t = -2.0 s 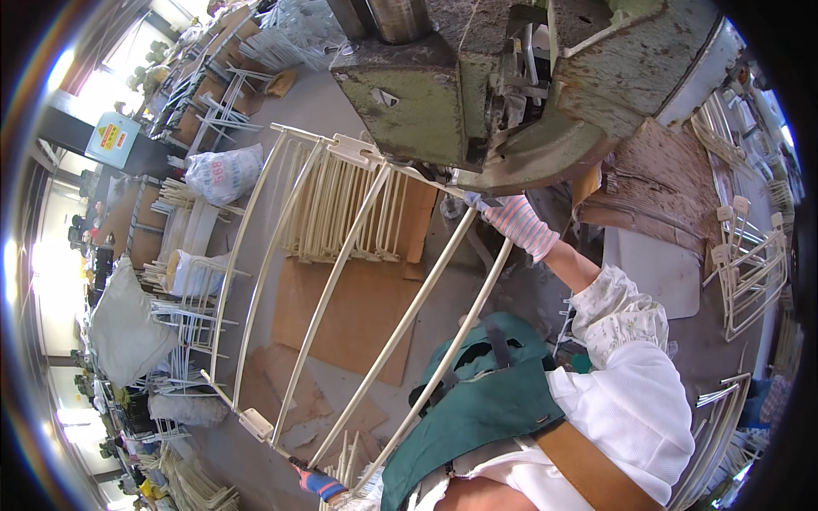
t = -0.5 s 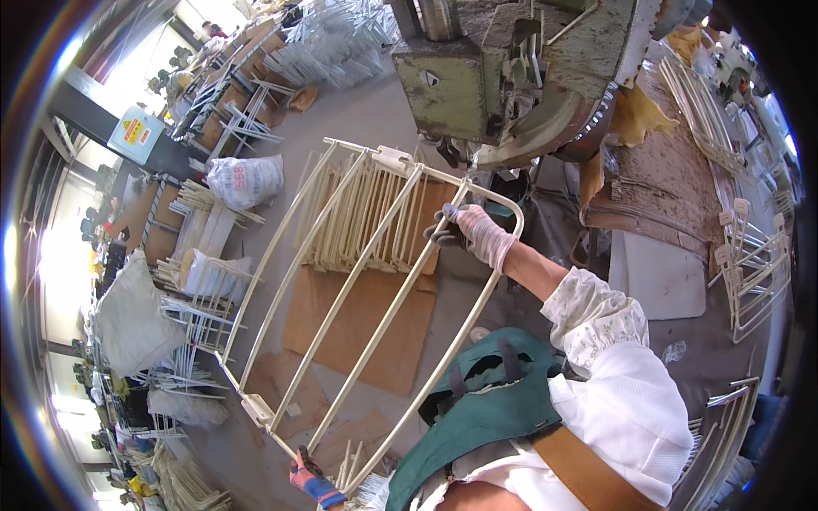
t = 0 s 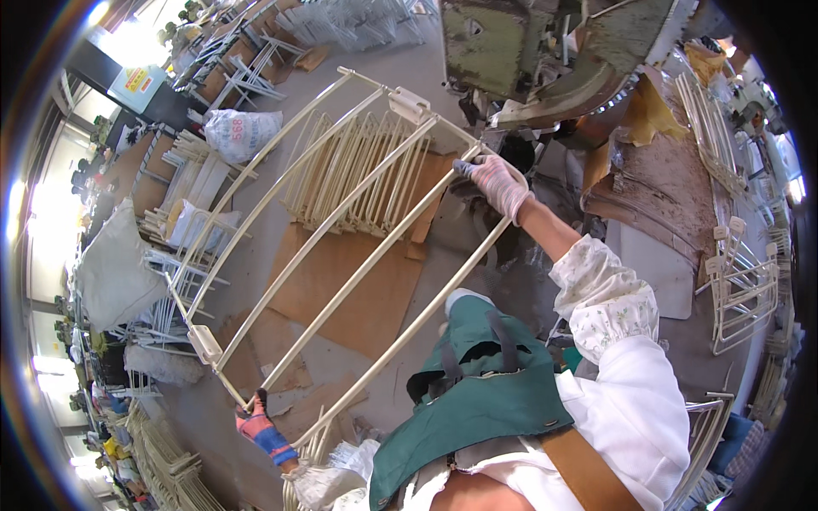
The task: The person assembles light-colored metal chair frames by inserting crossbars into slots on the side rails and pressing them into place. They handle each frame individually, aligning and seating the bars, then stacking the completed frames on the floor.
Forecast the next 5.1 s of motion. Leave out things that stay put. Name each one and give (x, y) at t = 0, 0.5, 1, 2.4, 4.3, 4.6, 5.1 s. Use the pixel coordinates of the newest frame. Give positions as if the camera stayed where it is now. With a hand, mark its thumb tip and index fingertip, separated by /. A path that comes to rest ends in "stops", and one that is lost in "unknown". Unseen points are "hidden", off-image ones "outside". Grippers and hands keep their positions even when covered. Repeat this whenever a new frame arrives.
cream metal chair frame with crossbars: (335, 258) (330, 234) (324, 229) (337, 264) (381, 269) stops
left hand: (255, 395)/(247, 402) (236, 371)/(227, 379) (233, 363)/(226, 370) (226, 418)/(229, 417) (256, 416)/(268, 431) (263, 426)/(275, 436) (270, 419)/(276, 428)
right hand: (458, 164)/(459, 172) (498, 171)/(496, 180) (501, 169)/(499, 182) (475, 178)/(490, 204) (485, 153)/(482, 154) (471, 165)/(466, 170) (457, 153)/(451, 160)

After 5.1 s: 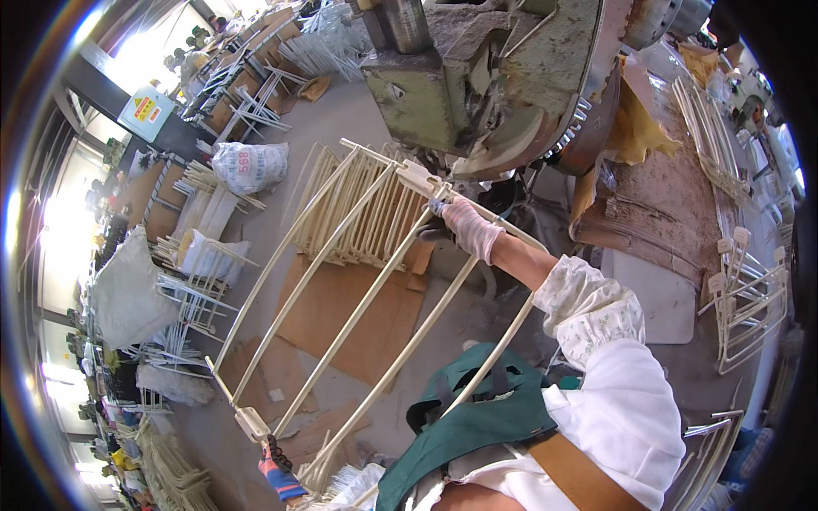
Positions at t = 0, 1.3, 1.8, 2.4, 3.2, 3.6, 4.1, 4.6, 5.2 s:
cream metal chair frame with crossbars: (362, 313) (347, 308) (336, 364) (369, 353) (381, 342) (380, 346) (381, 355) (384, 347) (388, 347)
left hand: (268, 440)/(273, 449) (238, 407)/(241, 414) (219, 459)/(236, 466) (229, 434)/(241, 438) (239, 432)/(250, 443) (243, 438)/(257, 448) (245, 446)/(257, 458) (246, 443)/(253, 449) (249, 441)/(261, 453)
right hand: (432, 201)/(426, 207) (493, 216)/(492, 229) (450, 238)/(438, 261) (459, 205)/(459, 220) (456, 181)/(454, 195) (452, 183)/(450, 199) (449, 191)/(464, 226) (454, 187)/(459, 208) (454, 189)/(461, 210)

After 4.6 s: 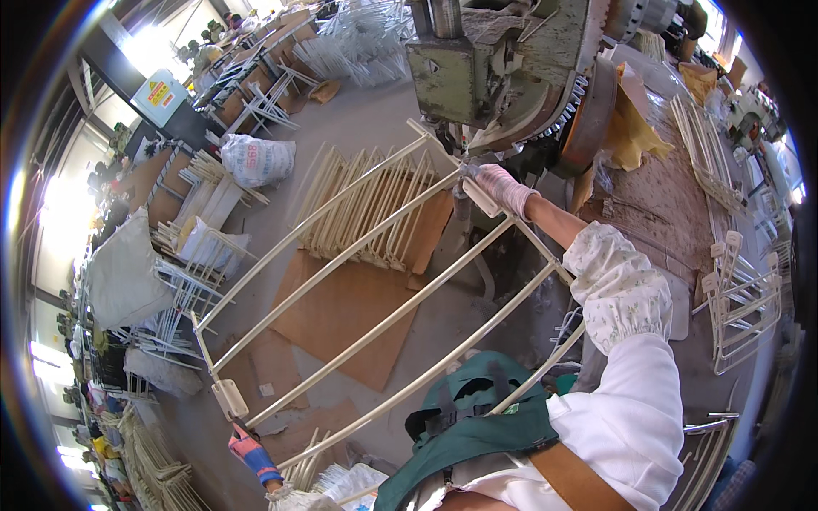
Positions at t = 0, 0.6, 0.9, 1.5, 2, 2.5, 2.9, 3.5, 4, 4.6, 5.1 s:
cream metal chair frame with crossbars: (386, 322) (391, 321) (397, 327) (403, 338) (407, 337) (395, 334) (393, 326) (391, 315) (378, 323) (377, 340) (380, 356)
left hand: (233, 425)/(239, 433) (236, 422)/(248, 436) (247, 432)/(257, 445) (277, 444)/(280, 448) (268, 398)/(271, 403) (243, 374)/(246, 389) (238, 361)/(239, 376) (230, 353)/(227, 368) (198, 356)/(211, 370) (202, 376)/(215, 384) (196, 383)/(210, 391)
right hand: (461, 170)/(464, 192) (461, 171)/(466, 192) (461, 178)/(465, 196) (429, 183)/(423, 195) (428, 182)/(423, 194) (485, 183)/(486, 187) (481, 170)/(479, 192) (465, 188)/(466, 200) (474, 185)/(462, 202) (432, 161)/(440, 191) (434, 168)/(441, 193)

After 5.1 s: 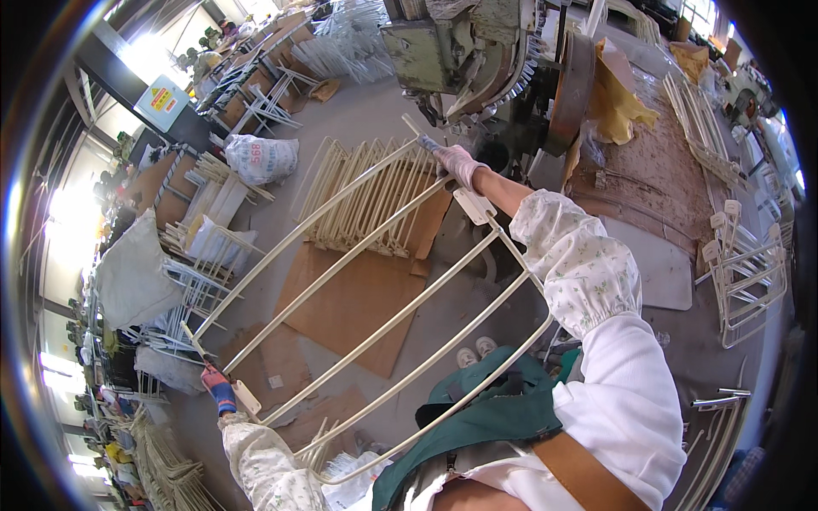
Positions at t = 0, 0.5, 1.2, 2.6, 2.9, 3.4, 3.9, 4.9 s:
cream metal chair frame with crossbars: (381, 322) (388, 325) (402, 321) (418, 326) (411, 328) (380, 300) (353, 275) (352, 242)
left hand: (204, 357)/(217, 367) (210, 349)/(225, 361) (212, 328)/(216, 339) (234, 368)/(232, 379) (215, 368)/(217, 382) (203, 292)/(200, 303) (214, 228)/(207, 233) (263, 158)/(262, 156)
right hand: (426, 140)/(435, 165) (446, 144)/(453, 169) (456, 146)/(459, 165) (446, 149)/(455, 168) (447, 148)/(455, 170) (448, 148)/(449, 167) (444, 144)/(437, 168) (461, 152)/(452, 173)

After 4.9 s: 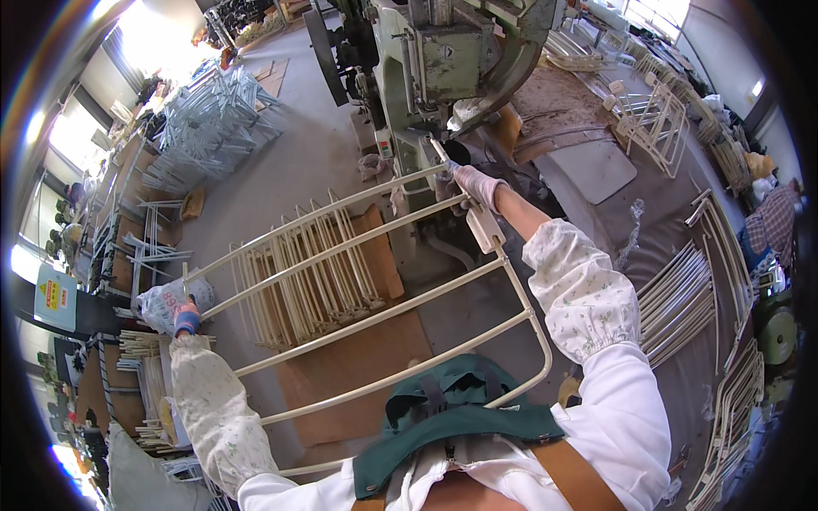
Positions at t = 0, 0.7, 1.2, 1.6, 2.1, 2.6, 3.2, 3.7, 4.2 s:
cream metal chair frame with crossbars: (371, 317) (394, 337) (386, 338) (385, 342) (389, 331) (385, 318) (390, 315) (393, 323) (388, 335)
left hand: (193, 306)/(188, 305) (208, 371)/(210, 386) (208, 377)/(212, 382) (199, 345)/(206, 366) (199, 326)/(188, 342) (198, 325)/(187, 345) (204, 323)/(194, 343) (193, 332)/(183, 348) (186, 368)/(173, 341)
right hand: (442, 158)/(440, 183) (405, 157)/(397, 164) (394, 161)/(388, 166) (394, 167)/(388, 173) (401, 162)/(393, 166) (480, 195)/(473, 216) (479, 191)/(475, 212) (478, 195)/(471, 214) (476, 220)/(473, 224)

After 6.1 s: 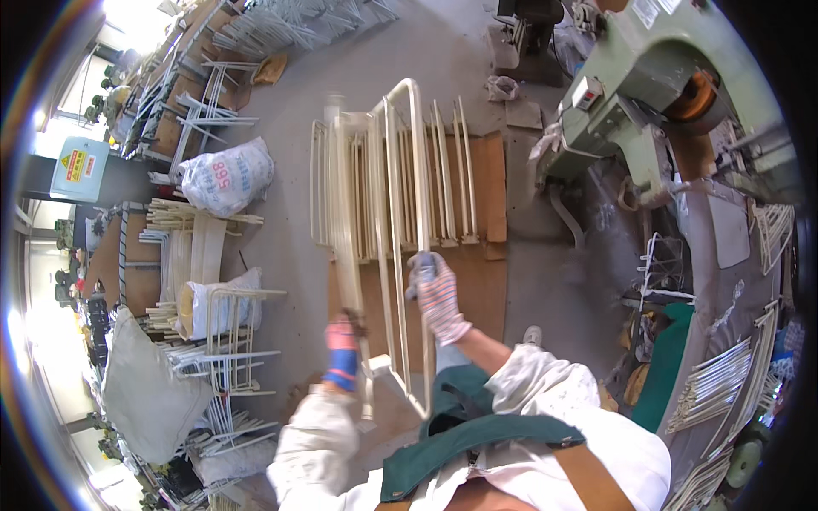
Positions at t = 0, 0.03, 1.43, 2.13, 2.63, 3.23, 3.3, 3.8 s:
cream metal chair frame with crossbars: (383, 249) (386, 247) (477, 170) (470, 171) (483, 179) (483, 179) (483, 179) hidden
left hand: (316, 319)/(326, 327) (335, 311)/(344, 316) (464, 180)/(472, 189) (425, 303)/(426, 308) (403, 321)/(403, 326) (452, 289)/(449, 293) (467, 293)/(463, 297) (523, 367)/(517, 367)
right hand: (443, 254)/(436, 256) (426, 250)/(419, 253) (481, 188)/(488, 186) (470, 237)/(481, 231) (454, 260)/(454, 261) (486, 351)/(481, 349) (485, 369)/(480, 366) (429, 437)/(424, 432)

